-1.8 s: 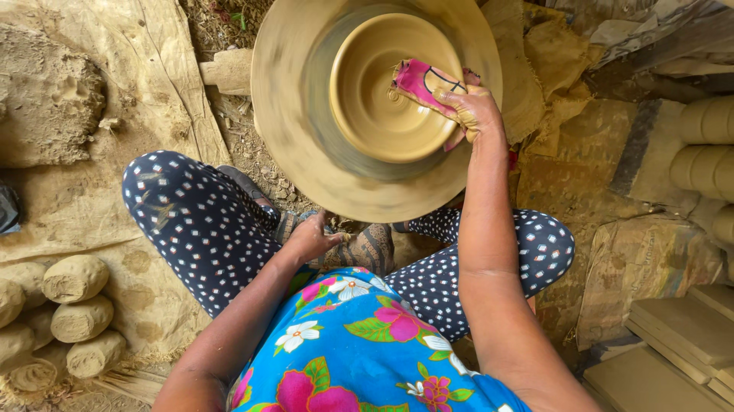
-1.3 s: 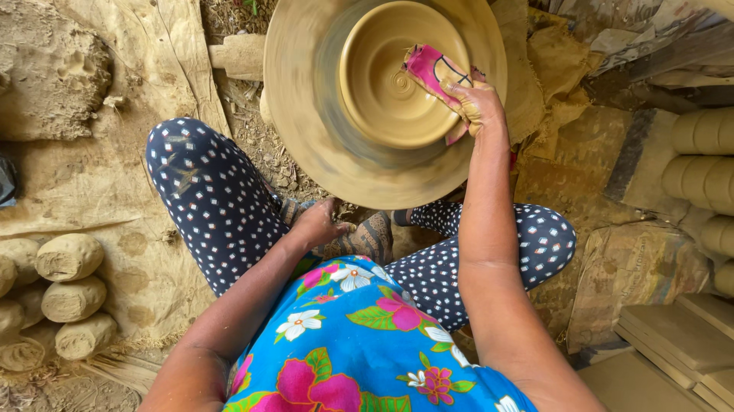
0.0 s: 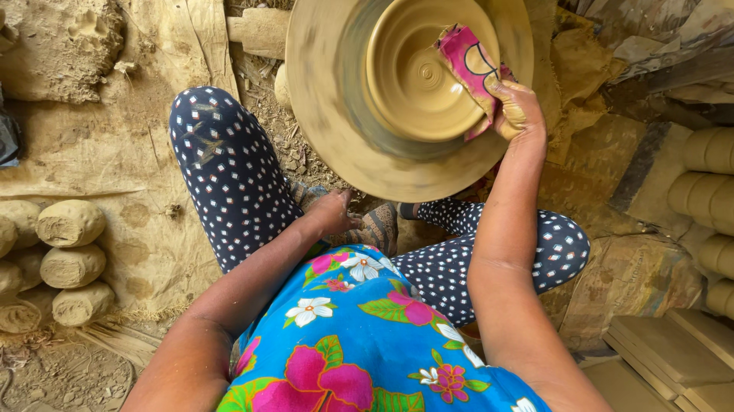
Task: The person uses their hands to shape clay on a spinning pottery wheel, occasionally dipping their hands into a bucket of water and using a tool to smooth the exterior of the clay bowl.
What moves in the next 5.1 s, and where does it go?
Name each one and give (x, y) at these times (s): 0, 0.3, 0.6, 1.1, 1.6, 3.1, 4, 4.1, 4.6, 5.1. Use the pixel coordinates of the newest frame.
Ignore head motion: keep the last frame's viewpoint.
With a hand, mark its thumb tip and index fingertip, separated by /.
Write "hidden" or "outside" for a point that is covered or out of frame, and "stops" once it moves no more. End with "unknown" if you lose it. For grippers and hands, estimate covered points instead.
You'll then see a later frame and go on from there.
pink smoothing cloth: (470, 66) (471, 67) (471, 69) (469, 67) (470, 68) (474, 52) (467, 46) (471, 47) (474, 50) (608, 95)
round pottery wheel: (409, 78) (409, 78) (409, 78) (409, 78) (409, 78) (420, 69) (401, 66) stops
left hand: (358, 225)/(350, 193) (360, 223)/(350, 196) (360, 221)/(352, 195) (358, 222)/(350, 192) (360, 223)/(353, 192) (295, 105)/(277, 103) (363, 203)/(348, 197) (364, 206)/(351, 200) (374, 203)/(359, 196) (378, 212)/(366, 205)
right hand: (491, 79)/(485, 83) (490, 79)/(483, 81) (490, 81)/(483, 83) (473, 77)/(481, 65) (471, 82)/(477, 68) (480, 72)/(482, 62) (494, 52)/(492, 53) (496, 51)/(494, 54) (500, 54)/(498, 58) outside/(702, 159)

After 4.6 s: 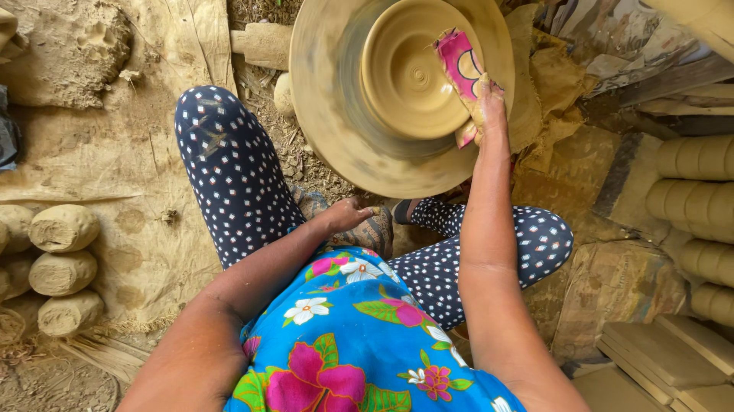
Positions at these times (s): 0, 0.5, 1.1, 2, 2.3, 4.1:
pink smoothing cloth: (462, 71) (582, 102) (548, 337) hidden hidden hidden
round pottery wheel: (403, 80) (403, 80) (403, 80) (403, 80) (408, 92) (392, 97)
left hand: (373, 211)/(358, 206) (377, 220)/(365, 215) (376, 227)/(367, 218) (124, 151)/(123, 157) (205, 213)/(184, 216) (100, 306)/(82, 269)
right hand: (486, 73)/(485, 78) outside/(667, 154) (603, 344)/(571, 326) (526, 198)/(490, 181) (524, 180)/(494, 154) (288, 268)/(223, 212)

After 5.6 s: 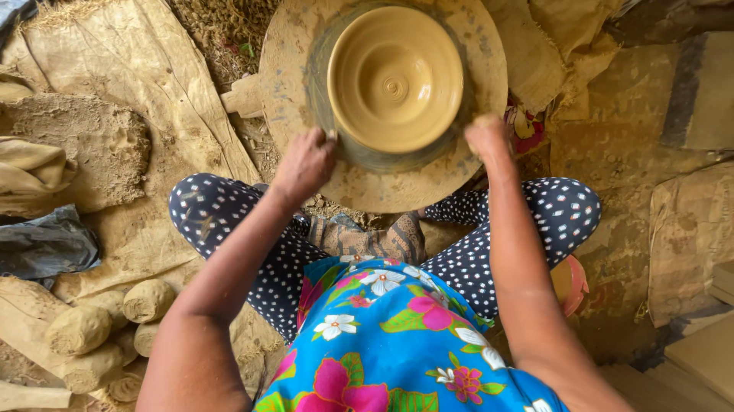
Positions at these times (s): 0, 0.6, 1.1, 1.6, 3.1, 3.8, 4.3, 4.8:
wet clay bowl: (396, 80) (396, 80) (396, 80) (396, 80) (381, 55) outside outside outside
round pottery wheel: (384, 92) (384, 92) (384, 92) (371, 95) (390, 114) stops
left hand: (330, 156)/(333, 145) (78, 273)/(62, 258) (145, 256)/(89, 252) (287, 116)/(246, 103) (367, 108)/(337, 81) (330, 109)/(281, 72) (341, 118)/(289, 71) (344, 121)/(292, 71)
right hand: (471, 131)/(472, 138) (253, 126)/(236, 93) (406, 118)/(404, 74) (465, 145)/(475, 124) (412, 77)/(400, 84) outside outside outside

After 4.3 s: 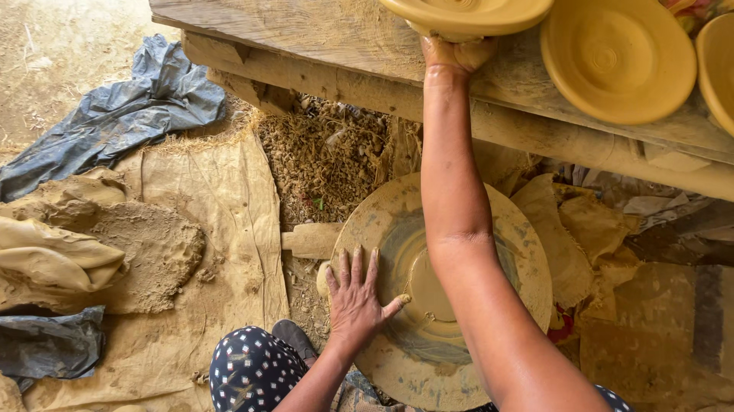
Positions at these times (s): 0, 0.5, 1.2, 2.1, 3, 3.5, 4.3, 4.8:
wet clay bowl: (464, 11) (457, 22) (442, 43) hidden hidden hidden hidden hidden
lump of clay: outside outside outside outside outside outside outside (484, 294)
left hand: (405, 298)/(371, 250) (409, 304)/(375, 252) (401, 312)/(370, 260) outside outside outside outside/(481, 385) (473, 279)/(477, 263)
right hand: (498, 5)/outside (513, 33)/(480, 1) (508, 99)/(473, 74) (564, 332)/(511, 328) (587, 336)/(557, 339) (521, 384)/(503, 362) outside/(491, 380) (521, 286)/(501, 267)

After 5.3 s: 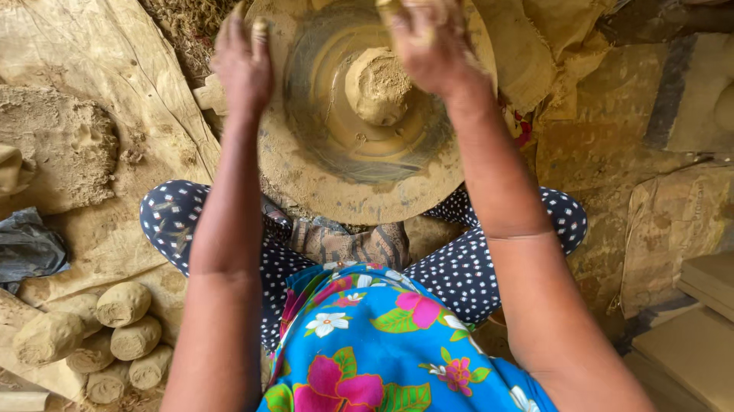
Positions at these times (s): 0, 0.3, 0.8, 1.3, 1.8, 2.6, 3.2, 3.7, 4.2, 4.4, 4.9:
lump of clay: (380, 86) (374, 93) (372, 101) (377, 105) (391, 101) (371, 102) (376, 103) (377, 106) (371, 110) (373, 107) (373, 118)
left hand: (270, 32)/(250, 10) (249, 62)/(231, 54) (303, 189)/(287, 179) (231, 123)/(199, 113) (235, 127)/(206, 116) (242, 88)/(211, 79) (281, 171)/(256, 168) (232, 144)/(212, 132) (238, 135)/(217, 126) stops

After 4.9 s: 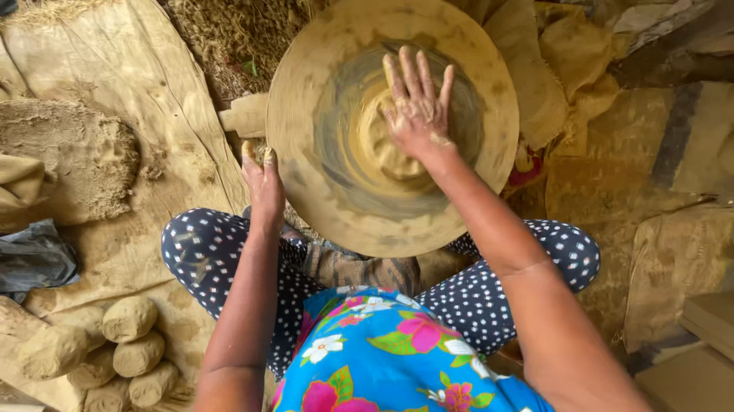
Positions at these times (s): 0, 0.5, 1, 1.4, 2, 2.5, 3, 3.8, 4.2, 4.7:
lump of clay: (397, 135) (395, 130) (398, 128) (399, 131) (402, 115) (401, 137) (397, 129) stops
left hand: (265, 150)/(242, 136) (269, 133)/(249, 115) (273, 152)/(262, 142) (268, 123)/(241, 116) (289, 156)/(253, 151) (297, 179)/(279, 168) (283, 145)/(270, 137) (285, 155)/(263, 145) (297, 179)/(258, 173) (291, 176)/(269, 169)
right hand: (389, 91)/(400, 38) (406, 93)/(437, 52) (402, 119)/(425, 82) (405, 111)/(431, 82) (407, 114)/(432, 76) (410, 110)/(432, 76) (403, 118)/(433, 66) (398, 121)/(426, 72) (406, 122)/(423, 78) (404, 102)/(414, 75)

